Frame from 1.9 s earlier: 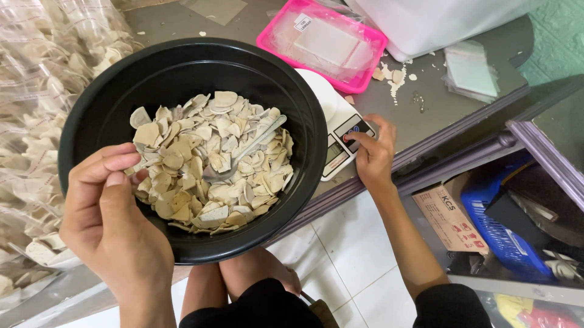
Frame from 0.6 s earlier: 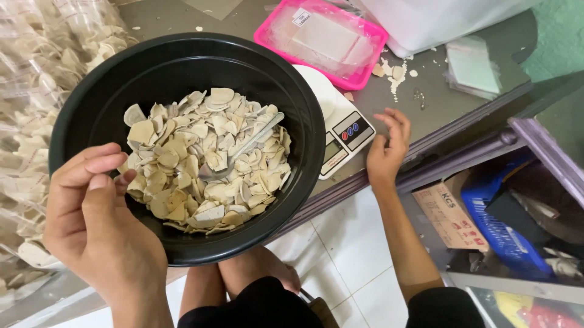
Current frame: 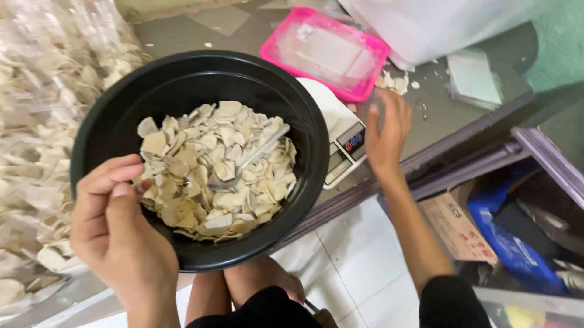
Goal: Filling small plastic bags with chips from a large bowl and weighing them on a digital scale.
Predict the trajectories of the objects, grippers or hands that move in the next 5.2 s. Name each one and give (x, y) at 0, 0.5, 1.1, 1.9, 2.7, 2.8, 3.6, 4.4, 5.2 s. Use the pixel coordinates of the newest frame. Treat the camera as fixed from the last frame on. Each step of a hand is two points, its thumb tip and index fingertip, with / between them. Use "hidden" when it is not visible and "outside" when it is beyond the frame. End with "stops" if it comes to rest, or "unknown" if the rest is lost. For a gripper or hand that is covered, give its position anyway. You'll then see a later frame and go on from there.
left hand: (127, 186)/(137, 176) (122, 177)/(139, 168) (117, 177)/(134, 168) stops
right hand: (374, 107)/(372, 94) (340, 56)/(343, 41) (351, 71)/(340, 56) (376, 151)/(352, 139) (379, 150)/(356, 135) (379, 151)/(357, 134) (382, 156)/(366, 135) (376, 158)/(348, 143) (384, 155)/(375, 132)

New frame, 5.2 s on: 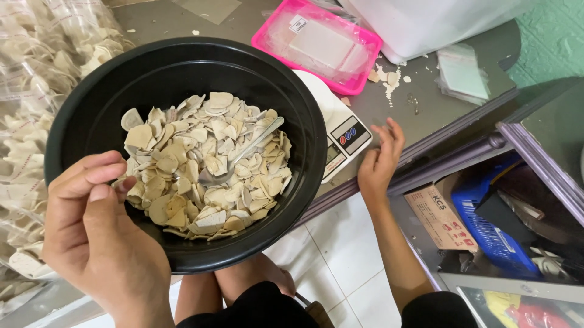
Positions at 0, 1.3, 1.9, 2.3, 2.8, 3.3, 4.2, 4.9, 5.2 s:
left hand: (102, 182)/(115, 173) (107, 176)/(124, 164) (100, 176)/(122, 166) (101, 179)/(122, 168) (105, 178)/(124, 166) (110, 176)/(126, 166) (106, 178)/(129, 169) (104, 175)/(123, 167) (103, 176)/(123, 168)
right hand: (380, 152)/(372, 128) (327, 47)/(334, 32) (316, 53)/(331, 36) (321, 54)/(319, 55) (330, 47)/(327, 49) (362, 48)/(371, 55) (367, 47)/(366, 34) (378, 41)/(372, 30) (347, 52)/(356, 44)

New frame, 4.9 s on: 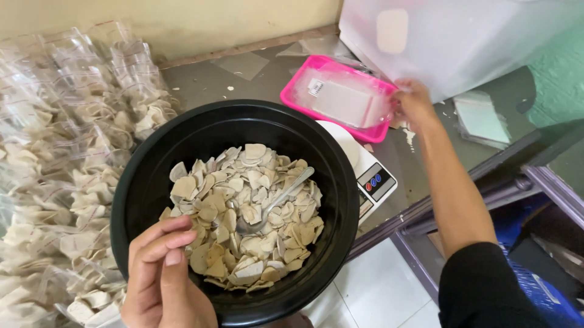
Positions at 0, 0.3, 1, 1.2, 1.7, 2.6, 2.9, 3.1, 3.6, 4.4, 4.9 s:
pack of clear plastic bags: (342, 100) (335, 99) (332, 99) (334, 99) (330, 98) (351, 58) (337, 103) stops
left hand: (177, 244)/(190, 235) (177, 246)/(191, 236) (183, 250)/(200, 239) (187, 252)/(205, 243) (185, 250)/(200, 241) (181, 253)/(198, 243) (177, 247)/(193, 237) (173, 248)/(187, 237) (170, 247)/(184, 235) (174, 245)/(184, 232) (174, 243)/(185, 231)
right hand: (398, 99)/(392, 90) (369, 108)/(377, 102) (371, 114)/(369, 115) (364, 115)/(376, 115) (351, 105)/(352, 90) (380, 77)/(376, 68) (368, 105)/(367, 106) (375, 117)/(365, 104) (363, 146)/(358, 128) (371, 110)/(366, 111) (374, 122)/(379, 116)

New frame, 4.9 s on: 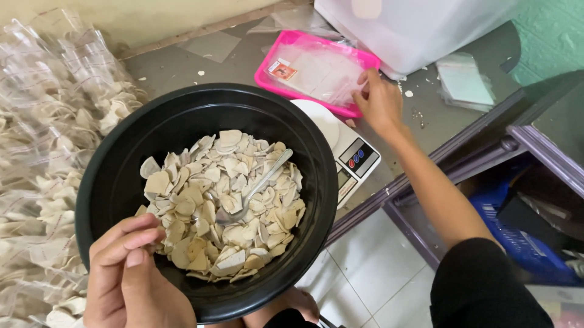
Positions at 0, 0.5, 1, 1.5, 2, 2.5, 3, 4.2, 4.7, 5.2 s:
right hand: (355, 92)/(359, 85) (359, 88)/(368, 96) (349, 96)/(339, 95) (340, 104)/(332, 91) (384, 124)/(365, 117) (385, 171)/(354, 166) (383, 172)/(354, 162) (386, 198)/(366, 193) (375, 249)/(354, 248) (363, 267)/(349, 266)

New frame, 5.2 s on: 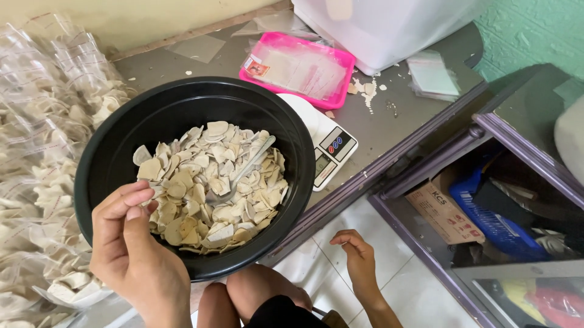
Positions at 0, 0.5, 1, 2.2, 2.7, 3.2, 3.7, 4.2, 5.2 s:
left hand: (134, 209)/(146, 197) (134, 209)/(145, 196) (134, 208)/(147, 196) (139, 208)/(154, 196) (139, 207)/(156, 197) (140, 208)/(157, 197) (141, 206)/(158, 196) (140, 208)/(157, 197) (136, 210)/(154, 201)
right hand: (345, 245)/(331, 245) (347, 247)/(333, 245) (348, 246)/(344, 240) (351, 242)/(354, 234) (352, 232)/(356, 225) (351, 240)/(354, 234) (352, 238)/(355, 231) (356, 207)/(344, 187) (359, 205)/(350, 188)

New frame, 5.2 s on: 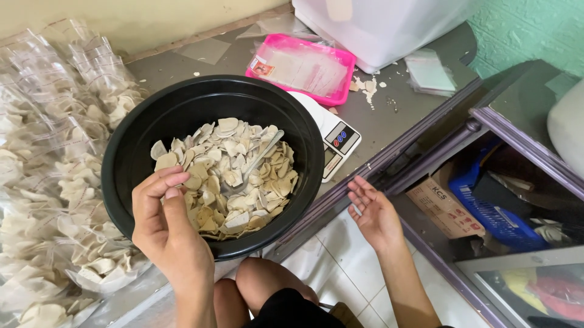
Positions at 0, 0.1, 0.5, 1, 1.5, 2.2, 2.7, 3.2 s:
white digital kitchen scale: (325, 128) (325, 128) (325, 128) (325, 128) (325, 128) (323, 125) (324, 126) (371, 160)
right hand: (365, 192)/(356, 178) (364, 194)/(355, 180) (365, 193)/(354, 178) (363, 171)/(352, 162) (360, 144)/(356, 134) (326, 98)/(324, 102) (328, 101)/(332, 106) (391, 129)/(380, 143)

